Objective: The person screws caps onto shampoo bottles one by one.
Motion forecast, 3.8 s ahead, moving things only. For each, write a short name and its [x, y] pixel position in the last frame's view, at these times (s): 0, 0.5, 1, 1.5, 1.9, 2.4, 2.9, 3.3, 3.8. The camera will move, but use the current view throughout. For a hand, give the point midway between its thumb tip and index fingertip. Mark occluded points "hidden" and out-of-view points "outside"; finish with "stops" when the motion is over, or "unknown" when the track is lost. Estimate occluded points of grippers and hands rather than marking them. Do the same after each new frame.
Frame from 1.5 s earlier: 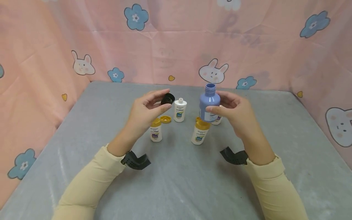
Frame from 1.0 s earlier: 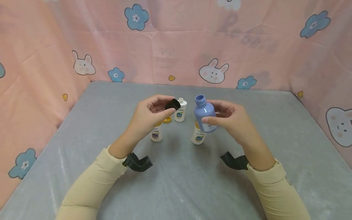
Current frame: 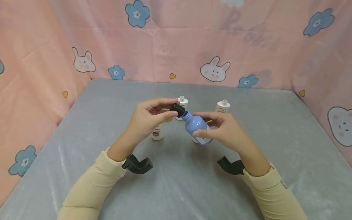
black bottle cap: [178, 110] [181, 116] [184, 118] [184, 119] [184, 119] [184, 120] stops
left hand: [182, 108] [186, 113] [188, 116] [189, 118] [187, 113] [187, 117] [188, 118] [185, 115] [186, 118]

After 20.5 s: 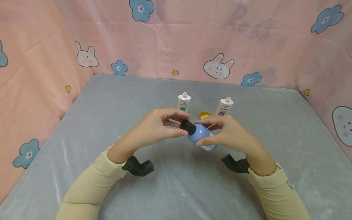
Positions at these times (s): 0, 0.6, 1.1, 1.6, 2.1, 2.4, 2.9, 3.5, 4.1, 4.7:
blue shampoo bottle: [202, 136] [202, 136] [202, 137] [202, 137] [201, 136] [201, 136] [203, 137] [201, 135] [198, 134] [192, 127]
black bottle cap: [188, 127] [189, 128] [188, 128] [188, 128] [188, 127] [189, 127] [190, 128] [191, 125] [189, 124] [187, 114]
left hand: [193, 126] [193, 127] [193, 128] [192, 124] [192, 126] [192, 126] [193, 127] [195, 123] [196, 124] [194, 114]
right hand: [200, 134] [200, 134] [200, 134] [200, 134] [200, 134] [200, 134] [202, 135] [202, 132] [200, 132] [199, 125]

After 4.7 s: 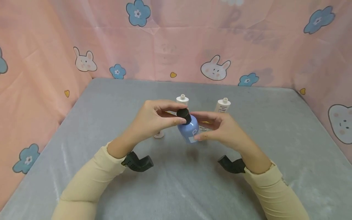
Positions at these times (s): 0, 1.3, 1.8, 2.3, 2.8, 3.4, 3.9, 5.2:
blue shampoo bottle: [189, 128] [148, 101] [142, 105] stops
black bottle cap: [184, 116] [145, 89] [139, 95] [139, 98] stops
left hand: [190, 115] [153, 88] [147, 94] [146, 96] [149, 91] [170, 105] [175, 110] [173, 113]
right hand: [197, 126] [203, 121] [203, 120] [203, 119] [206, 104] [197, 101] [191, 104] [189, 106]

